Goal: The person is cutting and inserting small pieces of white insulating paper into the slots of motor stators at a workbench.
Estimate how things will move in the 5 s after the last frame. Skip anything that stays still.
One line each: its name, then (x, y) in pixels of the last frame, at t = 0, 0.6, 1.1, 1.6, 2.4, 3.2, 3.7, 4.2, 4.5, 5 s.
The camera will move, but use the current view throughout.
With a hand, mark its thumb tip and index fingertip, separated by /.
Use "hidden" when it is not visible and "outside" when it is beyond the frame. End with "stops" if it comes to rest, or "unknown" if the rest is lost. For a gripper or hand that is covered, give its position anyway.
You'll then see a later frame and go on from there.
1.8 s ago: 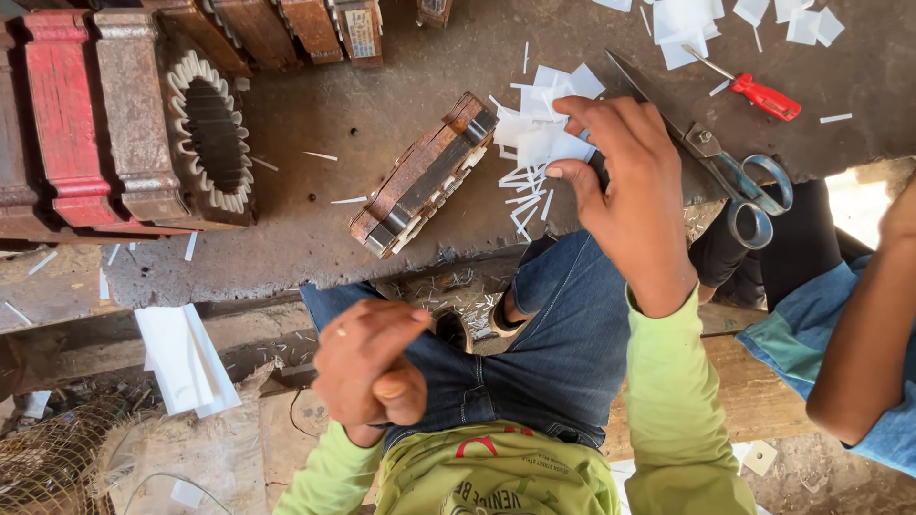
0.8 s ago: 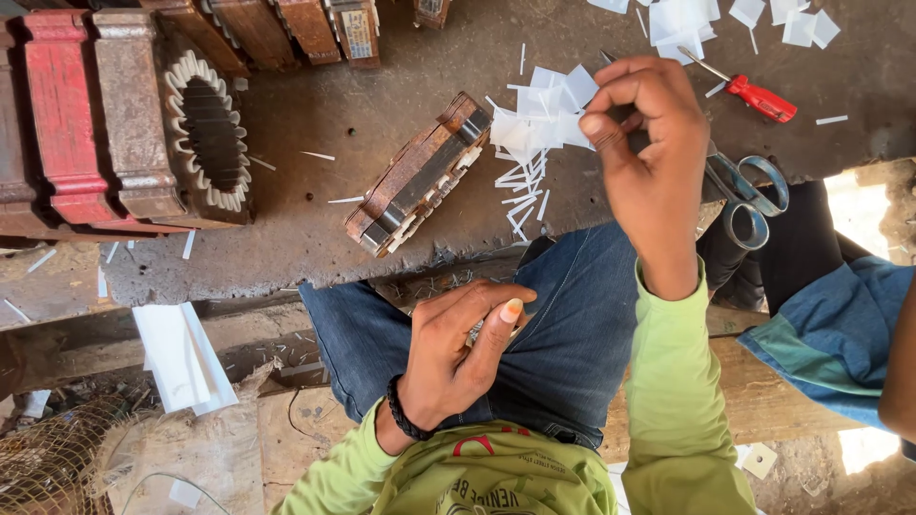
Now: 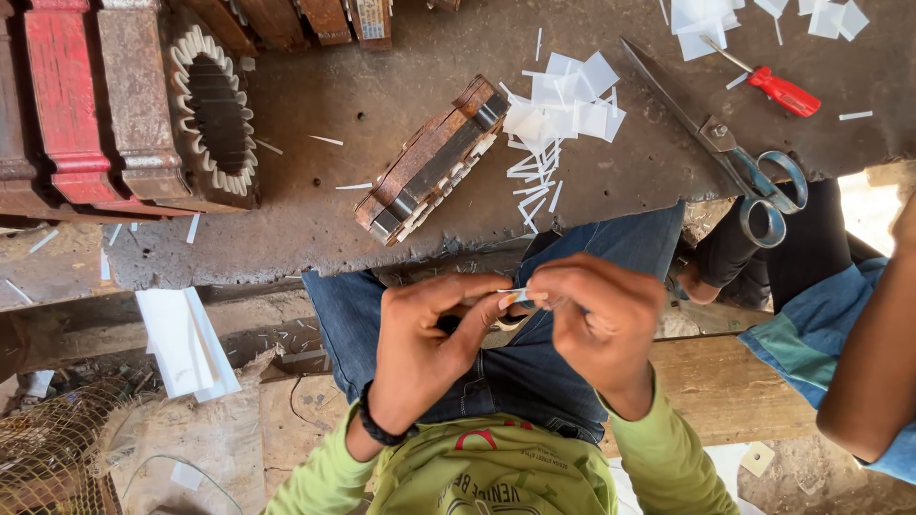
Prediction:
rusty stator core with black stripe: (432, 159) (432, 159) (440, 162) (446, 158) (454, 155) (467, 128) (431, 168) stops
small white insulating paper piece: (514, 293) (491, 276) (473, 199) (455, 196) (466, 200) hidden hidden hidden hidden hidden
small white insulating paper piece: hidden hidden hidden hidden hidden hidden (603, 223) (533, 295) (512, 295) (473, 197)
left hand: (503, 301)/(506, 286) (429, 296)/(437, 274) (420, 161)/(382, 210) (427, 139)/(424, 136) (441, 140)/(428, 128) (482, 120)/(425, 38) (535, 346)/(521, 303) (514, 303)/(518, 287) (493, 303)/(502, 295) (357, 283)/(385, 262)
right hand: (553, 276)/(539, 281) (514, 267)/(501, 261) (485, 205)/(491, 189) (474, 199)/(473, 189) (484, 183)/(502, 161) (536, 152)/(546, 123) (639, 193)/(631, 190) (568, 275)/(558, 274) (524, 290)/(517, 271) (486, 204)/(491, 191)

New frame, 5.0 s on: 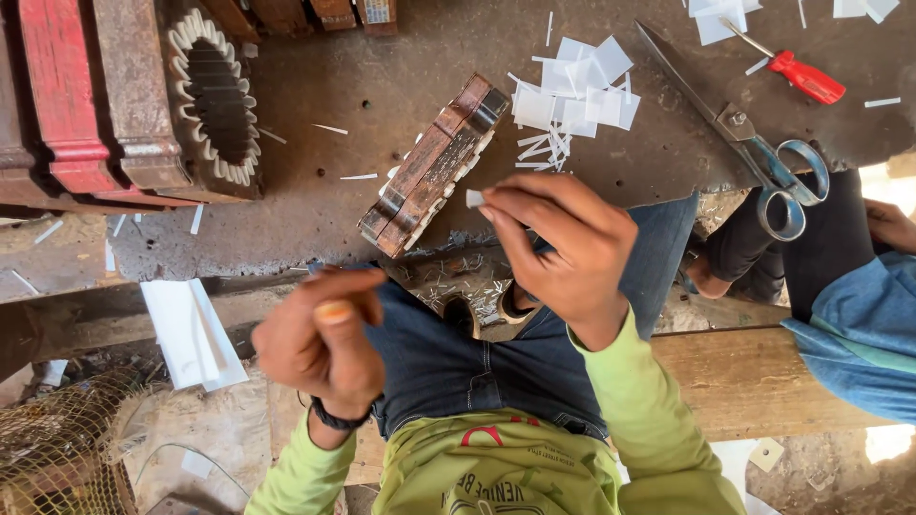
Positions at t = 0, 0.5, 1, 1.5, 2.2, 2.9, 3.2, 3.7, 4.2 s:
rusty stator core with black stripe: (434, 166) (426, 162) (428, 160) (430, 166) (430, 166) (430, 166) (430, 166) (430, 166) (451, 146)
small white insulating paper piece: hidden hidden hidden (518, 104) (531, 191) (517, 287) (508, 301) (501, 293) (486, 194)
left hand: (354, 286)/(383, 263) (347, 228)/(379, 117) (355, 222)/(389, 92) (301, 246)/(341, 128) (488, 278)/(520, 275) (499, 294)/(499, 279) (489, 300)/(495, 286) (455, 302)/(465, 291) (424, 167)/(397, 209)
right hand: (489, 204)/(494, 191) (469, 198)/(478, 165) (462, 161)/(526, 115) (529, 117)/(528, 100) (572, 181)/(558, 178) (529, 276)/(536, 269) (544, 281)/(531, 280) (524, 280)/(510, 271) (494, 202)/(505, 186)

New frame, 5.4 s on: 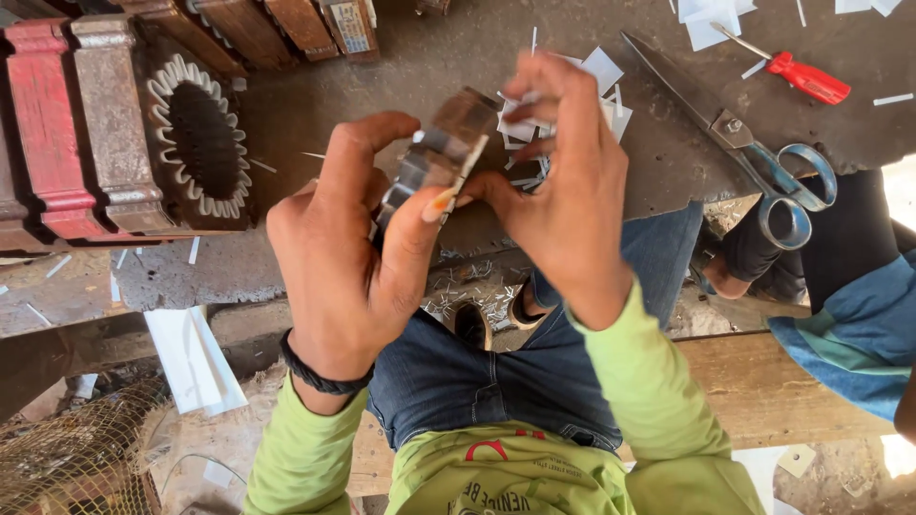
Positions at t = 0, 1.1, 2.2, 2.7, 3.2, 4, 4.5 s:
rusty stator core with black stripe: (441, 160) (451, 188) (453, 251) (433, 256) (438, 262) (422, 278) (381, 213)
left hand: (442, 179)/(405, 135) (413, 179)/(387, 142) (334, 224)/(340, 193) (364, 270)/(309, 160) (374, 312)/(258, 154) (308, 325)/(197, 181) (154, 191)/(260, 115)
right hand: (461, 170)/(525, 63) (480, 194)/(467, 111) (500, 213)/(513, 161) (471, 234)/(535, 143) (454, 224)/(535, 157) (464, 235)/(524, 160) (434, 217)/(463, 93)

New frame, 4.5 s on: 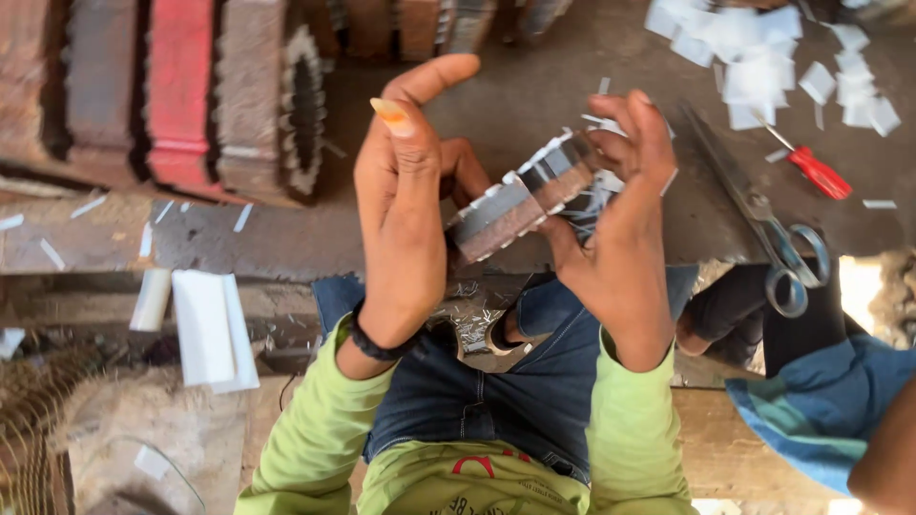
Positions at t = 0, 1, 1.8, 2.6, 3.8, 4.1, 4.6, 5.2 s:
rusty stator core with black stripe: (524, 197) (544, 221) (544, 221) (544, 221) (557, 224) (548, 222) stops
small white insulating paper piece: hidden (733, 199) (570, 357) (573, 286) (569, 246) (560, 247) (556, 247) hidden
left hand: (400, 121)/(461, 78) (559, 418)/(552, 396) (549, 352)/(552, 342) (419, 317)/(436, 270) (527, 278)/(520, 219) (532, 260)/(514, 240) (519, 267)/(506, 237) (527, 264)/(507, 240)
right hand: (542, 214)/(644, 110) (761, 207)/(746, 197) (602, 347)/(594, 343) (589, 282)/(595, 273) (569, 249)/(606, 231) (574, 243)/(621, 226) (571, 236)/(622, 223) (567, 215)/(673, 158)

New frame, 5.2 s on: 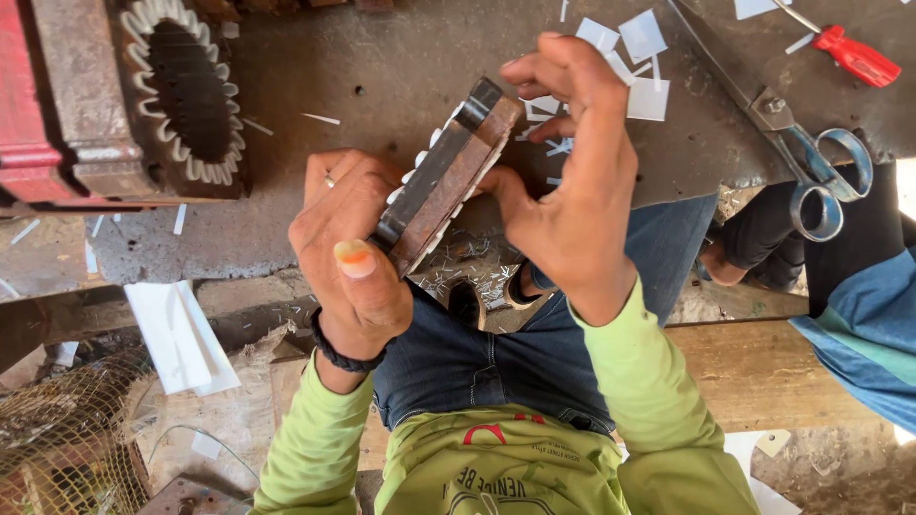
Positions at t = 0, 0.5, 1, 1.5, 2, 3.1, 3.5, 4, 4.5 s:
rusty stator core with black stripe: (445, 177) (430, 173) (430, 173) (430, 173) (430, 173) (472, 125) (480, 116) (466, 131) (418, 140)
small white insulating paper piece: (648, 99) (648, 99) (591, 262) (545, 311) (518, 304) (496, 170) (495, 165) hidden hidden
left hand: (362, 239)/(400, 205) (345, 266)/(377, 180) (520, 336)/(506, 293) (526, 314)/(530, 298) (457, 310)/(469, 292) (456, 109)/(425, 103) (463, 119)/(414, 171) (440, 139)/(394, 207) (413, 84)/(396, 186)
right hand: (479, 159)/(561, 59) (624, 140)/(681, 84) (622, 237)/(624, 243) (573, 286)/(566, 290) (540, 283)/(530, 279) (488, 183)/(502, 149) (519, 147)/(550, 126) (574, 114)/(636, 55) (555, 80)/(556, 51)

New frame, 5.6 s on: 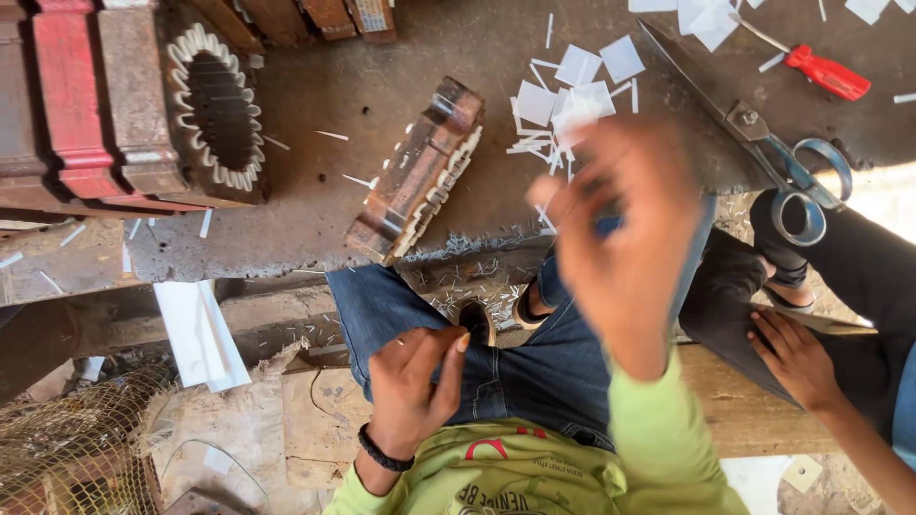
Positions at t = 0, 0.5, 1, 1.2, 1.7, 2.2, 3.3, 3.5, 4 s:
rusty stator core with black stripe: (415, 170) (394, 146) (236, 87) (230, 91) (236, 84) stops
small white insulating paper piece: hidden hidden hidden hidden hidden hidden (602, 262) (585, 293) (549, 289)
left hand: (460, 340)/(461, 335) (456, 340)/(445, 341) (449, 341)/(439, 343) (456, 344)/(444, 346) (449, 261)/(449, 247) outside (541, 281)/(527, 254) (572, 326)/(566, 284) (526, 305)/(530, 285)
right hand: (540, 179)/(568, 134) (337, 197)/(364, 163) (182, 114)/(178, 88) (175, 135)/(172, 101) (490, 105)/(491, 46) (596, 139)/(601, 84) (620, 258)/(639, 233) (598, 282)/(606, 272) (573, 271)/(570, 266)

